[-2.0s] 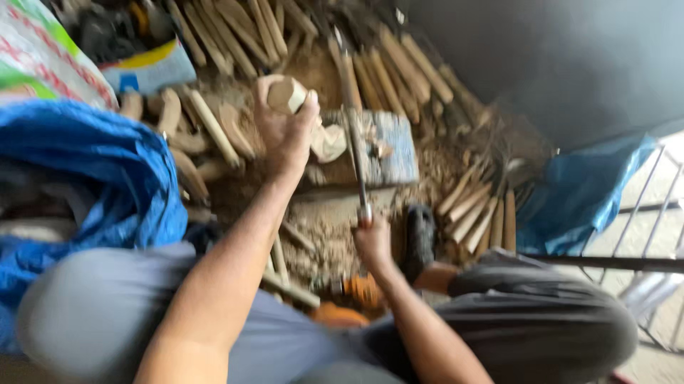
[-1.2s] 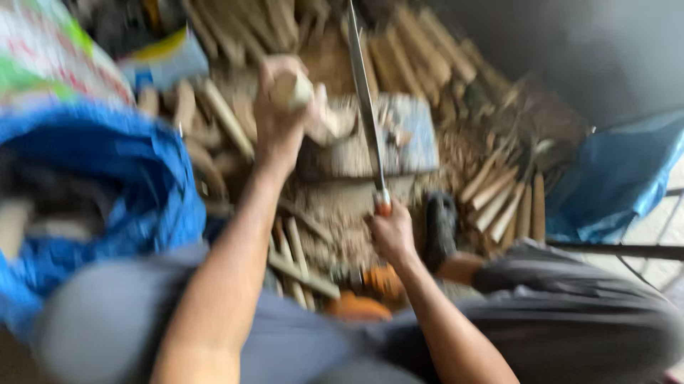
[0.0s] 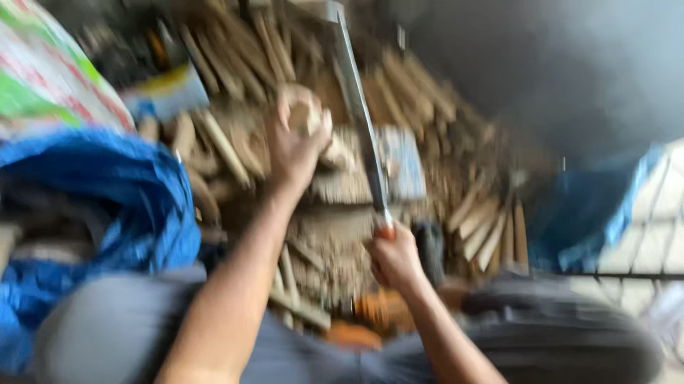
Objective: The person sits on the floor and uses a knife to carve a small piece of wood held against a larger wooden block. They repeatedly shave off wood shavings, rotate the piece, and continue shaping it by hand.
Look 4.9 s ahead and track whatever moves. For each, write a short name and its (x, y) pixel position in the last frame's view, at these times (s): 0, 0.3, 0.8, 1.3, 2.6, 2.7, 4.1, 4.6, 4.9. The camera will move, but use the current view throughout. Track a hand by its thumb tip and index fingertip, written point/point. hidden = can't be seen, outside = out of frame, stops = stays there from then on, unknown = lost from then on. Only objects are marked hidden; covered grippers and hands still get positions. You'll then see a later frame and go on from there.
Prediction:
machete with orange handle: (367, 139) (414, 140) (519, 143) (397, 129) (434, 130) (502, 160) (511, 163) (471, 159) (367, 178)
carved wooden handle piece: (320, 134) (326, 123) (323, 126) (328, 138) (330, 138) (327, 133) (324, 139) (324, 136) (328, 164)
left hand: (328, 111)/(312, 91) (332, 110)/(317, 99) (331, 110)/(313, 100) (334, 117)/(317, 107) (335, 120)/(318, 113) (336, 120)/(317, 112) (331, 120)/(312, 110) (321, 128)/(305, 117) (329, 130)/(307, 105)
right hand: (374, 229)/(379, 231) (388, 219)/(385, 219) (404, 216)/(404, 223) (390, 233)/(396, 224) (404, 230)/(403, 227) (411, 223)/(411, 220) (396, 224)/(399, 225) (412, 223)/(411, 232) (360, 244)/(363, 240)

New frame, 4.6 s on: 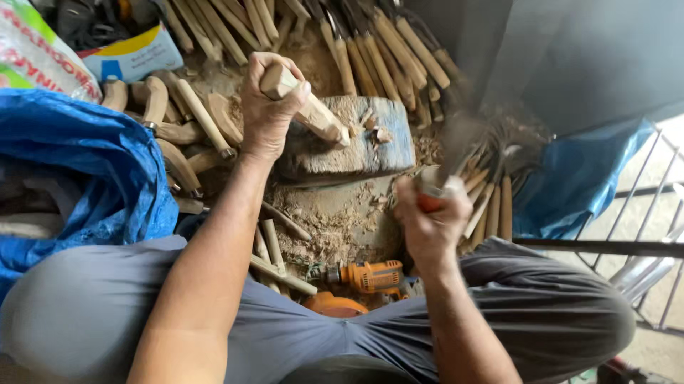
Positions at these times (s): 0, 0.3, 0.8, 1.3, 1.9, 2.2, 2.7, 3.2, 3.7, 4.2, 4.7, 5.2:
machete with orange handle: (462, 128) (355, 152) (354, 127) (446, 134) (416, 116) (358, 127) (359, 131) (364, 110) (352, 115) (354, 116) (359, 129) (351, 121)
carved wooden handle piece: (307, 107) (313, 137) (309, 110) (311, 121) (301, 114) (301, 99) (294, 105) (310, 109) (311, 111) (311, 110) (314, 119) (309, 108)
left hand: (303, 98)/(286, 86) (312, 101)/(287, 73) (312, 99)/(292, 81) (310, 101)/(292, 84) (293, 90)/(276, 75) (286, 87)/(268, 69) (270, 84)/(252, 66) (312, 82)/(278, 77) (304, 88)/(285, 83) (307, 89)/(289, 84) (302, 90)/(284, 85) (300, 90)/(282, 82)
right hand: (401, 197)/(400, 206) (350, 220)/(353, 216) (360, 214)/(362, 207) (383, 202)/(381, 212) (373, 200)/(376, 201) (345, 220)/(355, 216) (349, 213)/(362, 210) (354, 205)/(365, 204) (357, 209)/(359, 205) (362, 208)/(358, 198) (359, 210)/(362, 203) (358, 213)/(359, 211)

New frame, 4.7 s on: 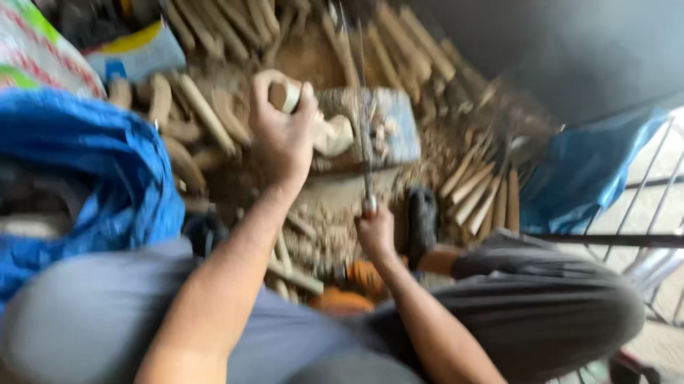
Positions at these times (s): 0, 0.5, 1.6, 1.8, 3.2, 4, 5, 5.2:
machete with orange handle: (363, 128) (356, 120) (370, 110) (352, 122) (437, 96) (361, 135) (535, 104) (364, 141)
carved wooden handle piece: (317, 119) (312, 109) (311, 122) (313, 118) (322, 111) (319, 137) (317, 125) (312, 131)
left hand: (305, 90)/(287, 85) (303, 91)/(285, 82) (309, 109)/(294, 94) (314, 113)/(299, 98) (325, 112)/(306, 96) (335, 133)/(310, 107) (322, 113)/(300, 93) (310, 104)/(290, 75)
right hand: (363, 210)/(366, 203) (362, 213)/(363, 211) (364, 204)/(373, 204) (357, 209)/(365, 207) (394, 189)/(405, 189) (366, 205)/(367, 198) (400, 189)/(403, 188) (364, 196)/(362, 195)

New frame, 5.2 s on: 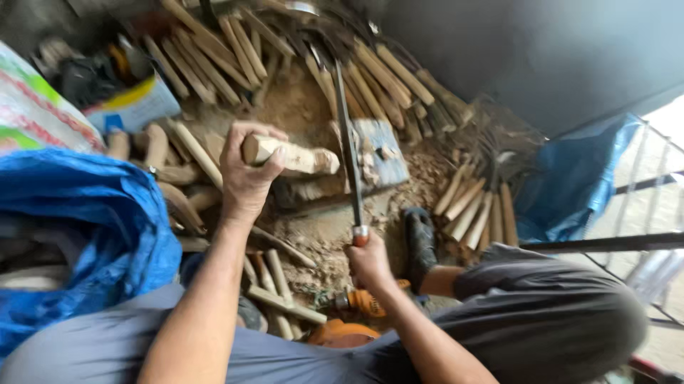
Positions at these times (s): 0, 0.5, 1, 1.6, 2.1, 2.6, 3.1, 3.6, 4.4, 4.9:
machete with orange handle: (349, 160) (362, 149) (364, 148) (365, 153) (351, 136) (347, 142) (355, 152) (350, 154) (352, 151) (347, 128)
carved wooden handle piece: (291, 157) (284, 155) (303, 169) (307, 162) (312, 166) (312, 156) (317, 155) (316, 155) (311, 159) (302, 182)
left hand: (286, 131)/(265, 107) (260, 153)/(253, 150) (303, 202)/(282, 161) (297, 192)/(291, 163) (288, 187)/(298, 153) (289, 147)/(300, 148) (289, 153)/(302, 152) (293, 156)/(299, 153) (286, 160)/(297, 147) (313, 197)/(299, 169)
right hand: (355, 213)/(352, 213) (366, 223)/(373, 220) (366, 228)/(374, 220) (364, 225)/(371, 225) (362, 225)/(374, 227) (365, 228)/(374, 223) (373, 228)/(375, 218) (368, 228)/(370, 223) (360, 233)/(366, 227) (363, 221)/(370, 219)

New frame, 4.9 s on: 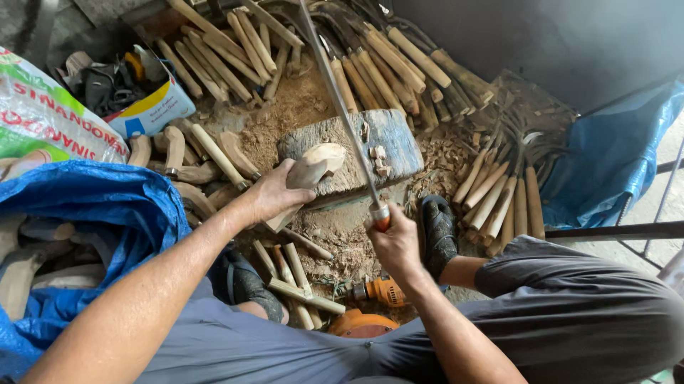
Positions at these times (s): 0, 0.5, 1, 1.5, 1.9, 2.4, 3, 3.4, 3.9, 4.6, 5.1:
machete with orange handle: (347, 123) (342, 130) (350, 125) (353, 127) (349, 120) (351, 143) (378, 132) (408, 121) (342, 115) (342, 141) (256, 138)
carved wooden handle piece: (303, 181) (305, 174) (308, 166) (309, 162) (308, 157) (297, 164) (306, 160) (307, 159) (296, 164) (296, 177) (314, 208)
left hand: (315, 197)/(301, 168) (324, 201)/(302, 156) (320, 203)/(298, 153) (320, 193)/(294, 148) (320, 187)/(303, 151) (276, 189)/(286, 152) (277, 183)/(300, 153) (286, 180)/(307, 160) (285, 199)/(294, 166) (299, 205)/(304, 179) (310, 225)/(325, 188)
right hand: (367, 219)/(375, 217) (369, 221)/(369, 217) (371, 214)/(374, 208) (366, 228)/(367, 222) (377, 209)/(377, 206) (362, 227)/(371, 224) (378, 218)/(381, 212) (385, 205)/(394, 206) (367, 221)/(371, 217) (368, 212)/(381, 190) (361, 217)/(369, 167)

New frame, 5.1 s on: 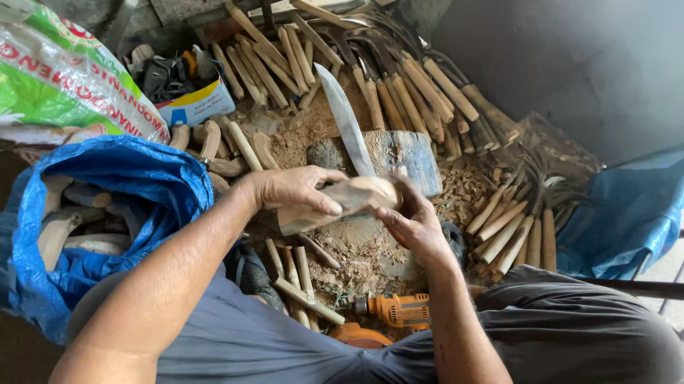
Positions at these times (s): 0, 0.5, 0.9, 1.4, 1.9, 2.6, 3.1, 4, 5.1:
machete with orange handle: (355, 144) (355, 144) (355, 144) (355, 144) (355, 144) (355, 144) (355, 152) (376, 162) (359, 170)
carved wooden handle piece: (340, 201) (360, 165) (356, 155) (361, 156) (365, 157) (352, 170) (320, 159) (335, 152) (335, 157)
left hand: (335, 211)/(352, 186) (356, 178)/(358, 151) (350, 171)/(354, 144) (350, 163)/(358, 140) (351, 161)/(363, 138) (355, 177)/(353, 147) (328, 144)/(325, 141) (330, 140)/(338, 133) (336, 145)/(342, 130)
right hand: (381, 212)/(393, 172) (355, 219)/(377, 177) (361, 216)/(376, 177) (361, 219)/(370, 181) (365, 221)/(365, 183) (358, 231)/(359, 186) (380, 226)/(394, 203) (374, 222)/(380, 217) (377, 208)/(396, 192)

